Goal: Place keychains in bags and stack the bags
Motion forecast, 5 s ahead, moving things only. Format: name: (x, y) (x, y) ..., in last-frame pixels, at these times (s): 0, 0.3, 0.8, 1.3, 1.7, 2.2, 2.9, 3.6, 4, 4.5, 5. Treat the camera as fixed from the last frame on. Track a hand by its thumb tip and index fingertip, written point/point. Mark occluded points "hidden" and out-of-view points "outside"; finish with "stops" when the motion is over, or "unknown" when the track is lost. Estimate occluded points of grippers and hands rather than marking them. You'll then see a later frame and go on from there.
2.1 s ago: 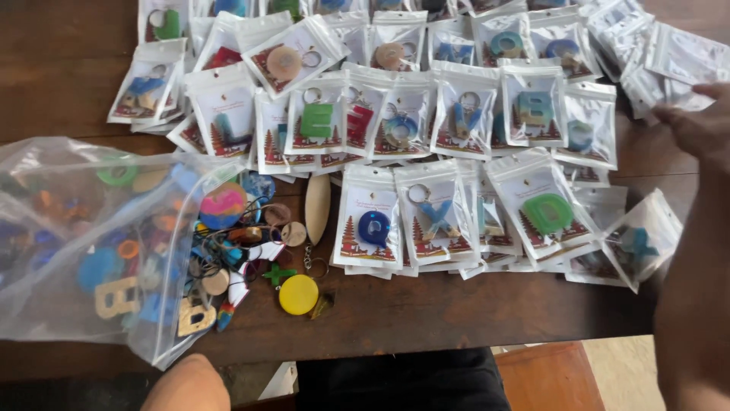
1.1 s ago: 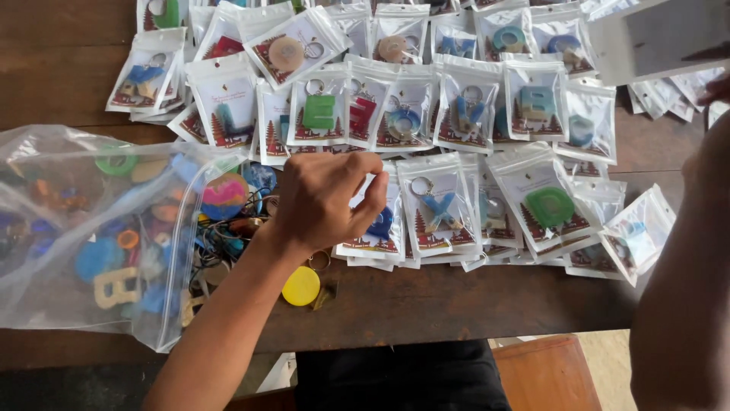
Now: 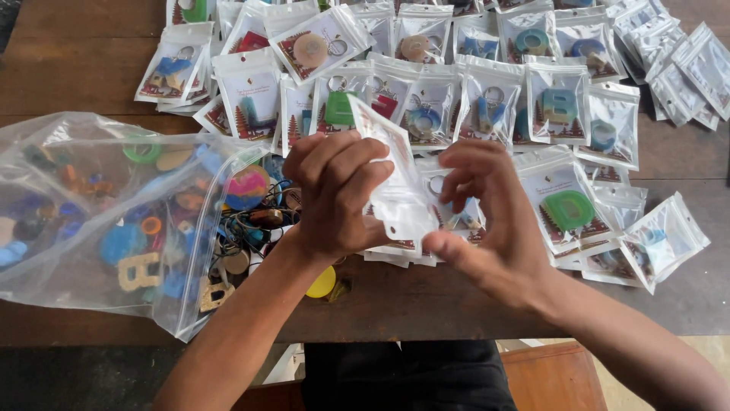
white zip pouch with printed card (for blue bar keychain): (390, 171) (412, 190) (447, 215) (444, 174) (422, 171) (423, 174) (423, 174) (417, 174) (418, 177) (418, 183) (444, 204)
light blue bar keychain: hidden hidden hidden hidden hidden hidden hidden hidden (277, 188) (463, 167) hidden
left hand: (421, 231)/(383, 167) (436, 197)/(401, 171) (447, 264)/(450, 171) (425, 181)/(431, 140) (436, 216)/(422, 137) (432, 222)/(421, 137) (438, 213)/(417, 137) (435, 215)/(413, 137) (340, 195)/(344, 192) (440, 218)/(415, 139) (463, 243)/(448, 169)
right hand: (430, 240)/(442, 166) (421, 206)/(418, 178) (453, 207)/(459, 183) (319, 239)/(290, 231) (260, 211)/(236, 177) (252, 180)/(237, 166) (212, 216)/(199, 220) (189, 239)/(195, 233) (312, 191)/(299, 202) (487, 170)/(480, 175) (419, 205)/(424, 181)

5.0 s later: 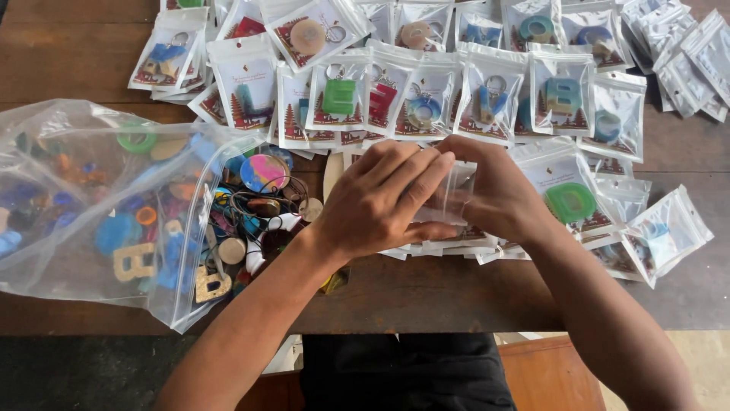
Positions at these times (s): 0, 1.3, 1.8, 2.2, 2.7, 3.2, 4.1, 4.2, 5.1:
white zip pouch with printed card (for blue bar keychain): (443, 192) (436, 190) (452, 201) (439, 158) (444, 163) (444, 163) (419, 139) (413, 131) (413, 196)
light blue bar keychain: hidden (421, 198) (417, 178) (413, 163) (416, 168) (409, 167) (392, 152) (387, 148) (412, 225)
left hand: (460, 231)/(447, 154) (459, 237)/(434, 144) (467, 245)/(453, 164) (388, 160)/(387, 107) (398, 181)/(400, 112) (401, 176)/(408, 120) (403, 171)/(385, 122) (401, 169)/(384, 120) (396, 152)/(391, 178)
right hand: (417, 192)/(422, 168) (470, 184)/(477, 163) (426, 207)/(416, 185) (444, 175)/(436, 164) (458, 173)/(447, 182) (439, 175)/(437, 173) (493, 130)/(447, 155) (482, 143)/(449, 154) (425, 172)/(433, 189)

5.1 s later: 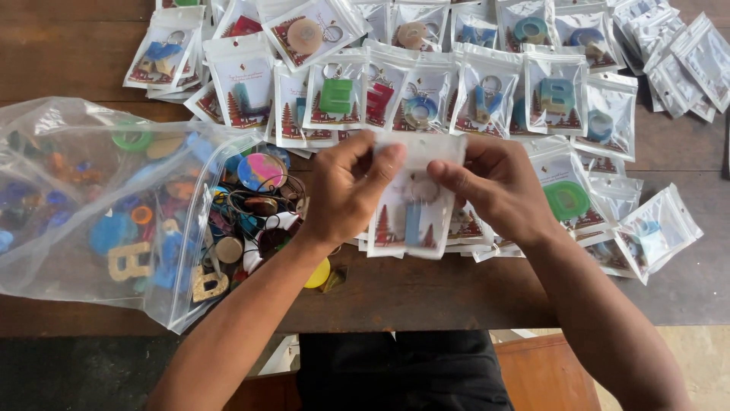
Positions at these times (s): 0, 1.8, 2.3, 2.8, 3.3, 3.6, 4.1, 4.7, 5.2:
white zip pouch with printed card (for blue bar keychain): (414, 194) (549, 93) stops
light blue bar keychain: (413, 223) (550, 107) stops
white zip pouch with printed card (for round pendant): hidden outside outside outside (575, 154) (427, 166) (405, 164) (425, 186) (419, 148)
zip pouch with teal letter keychain: (657, 232) (657, 232) (633, 224) stops
left hand: (396, 150)/(391, 177) (409, 172)/(408, 180) (409, 173)/(407, 180) (407, 172)/(407, 180) (406, 171)/(406, 172) (403, 215)/(414, 123) (415, 228)/(404, 115) (443, 204)/(428, 151) (413, 167)/(431, 142)
right hand: (425, 170)/(433, 187) (689, 209)/(728, 201) (635, 227)/(663, 191) unknown

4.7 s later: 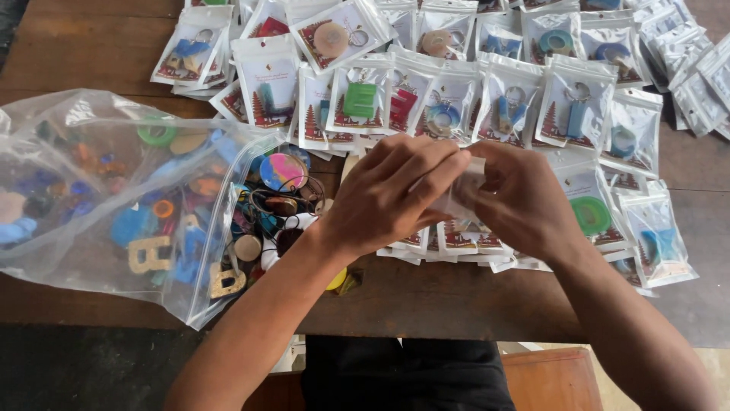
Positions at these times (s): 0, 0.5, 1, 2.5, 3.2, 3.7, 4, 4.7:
white zip pouch with printed card (for round pendant): (459, 190) (456, 152) (432, 162) (428, 145) (448, 165) (481, 193) (459, 163) (471, 165)
round pink and blue pendant: (283, 171) (283, 171) hidden (492, 136) (445, 166) stops
left hand: (466, 208)/(459, 156) (438, 171)/(457, 147) (449, 175)/(453, 131) (442, 184)/(414, 107) (468, 198)/(446, 129) (483, 228)/(481, 163) (440, 168)/(409, 95) (427, 169)/(424, 103)
right hand: (449, 184)/(448, 178) (358, 171)/(309, 168) (295, 197)/(276, 174) (503, 133)/(505, 127) (466, 179)/(469, 170) (458, 199)/(446, 189) (482, 182)/(483, 178) (488, 181)/(478, 179)

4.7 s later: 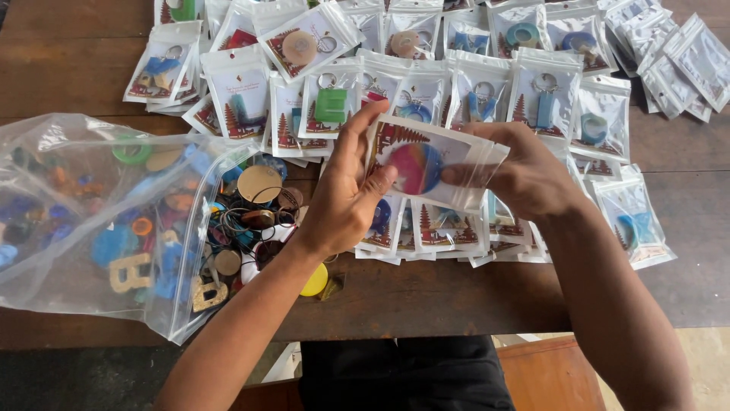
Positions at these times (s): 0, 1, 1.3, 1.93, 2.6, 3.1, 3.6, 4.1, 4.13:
white zip pouch with printed card (for round pendant): (433, 163) (442, 168) (434, 162) (441, 170) (436, 163) (382, 117) (385, 119) (413, 172) (414, 176)
round pink and blue pendant: (413, 168) (420, 170) (410, 164) (423, 174) (406, 163) (361, 130) (365, 131) (401, 199) (405, 205)
left hand: (393, 170)/(384, 105) (404, 193)/(379, 97) (400, 185)/(373, 95) (398, 187)/(374, 99) (404, 173)/(399, 124) (367, 141)/(346, 113) (367, 144)/(346, 113) (365, 157)/(397, 170) (367, 161)/(398, 175)
right hand: (452, 178)/(445, 176) (452, 179)/(442, 184) (445, 160)/(438, 180) (466, 201)/(438, 178) (439, 182)/(443, 183) (597, 343)/(647, 279) (472, 228)/(512, 171) (447, 141)/(446, 148) (448, 143)/(446, 148)

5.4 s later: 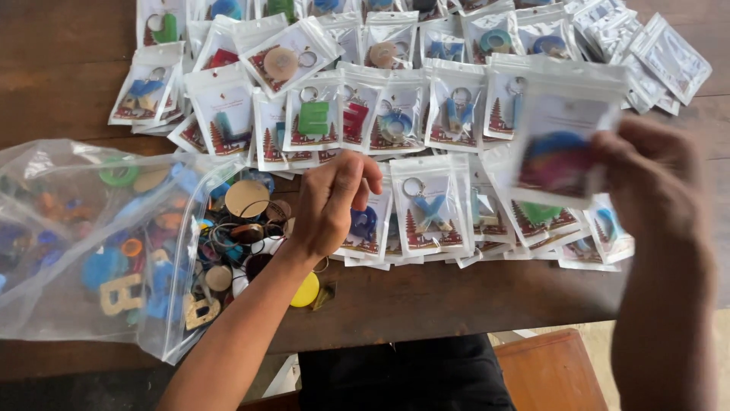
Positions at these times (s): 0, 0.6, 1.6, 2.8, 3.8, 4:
white zip pouch with printed card (for round pendant): (567, 135) (604, 203) stops
round pink and blue pendant: (558, 162) (606, 218) stops
white zip pouch with printed card: (670, 58) (670, 58) hidden (398, 196) (313, 159) (313, 163)
left hand: (356, 162)/(379, 184) (369, 168)/(388, 196) (368, 172)/(383, 168) (404, 249)/(388, 155) (402, 180)/(388, 129) (403, 178)/(389, 128)
right hand: (592, 144)/(583, 141) (632, 180)/(631, 181) unknown

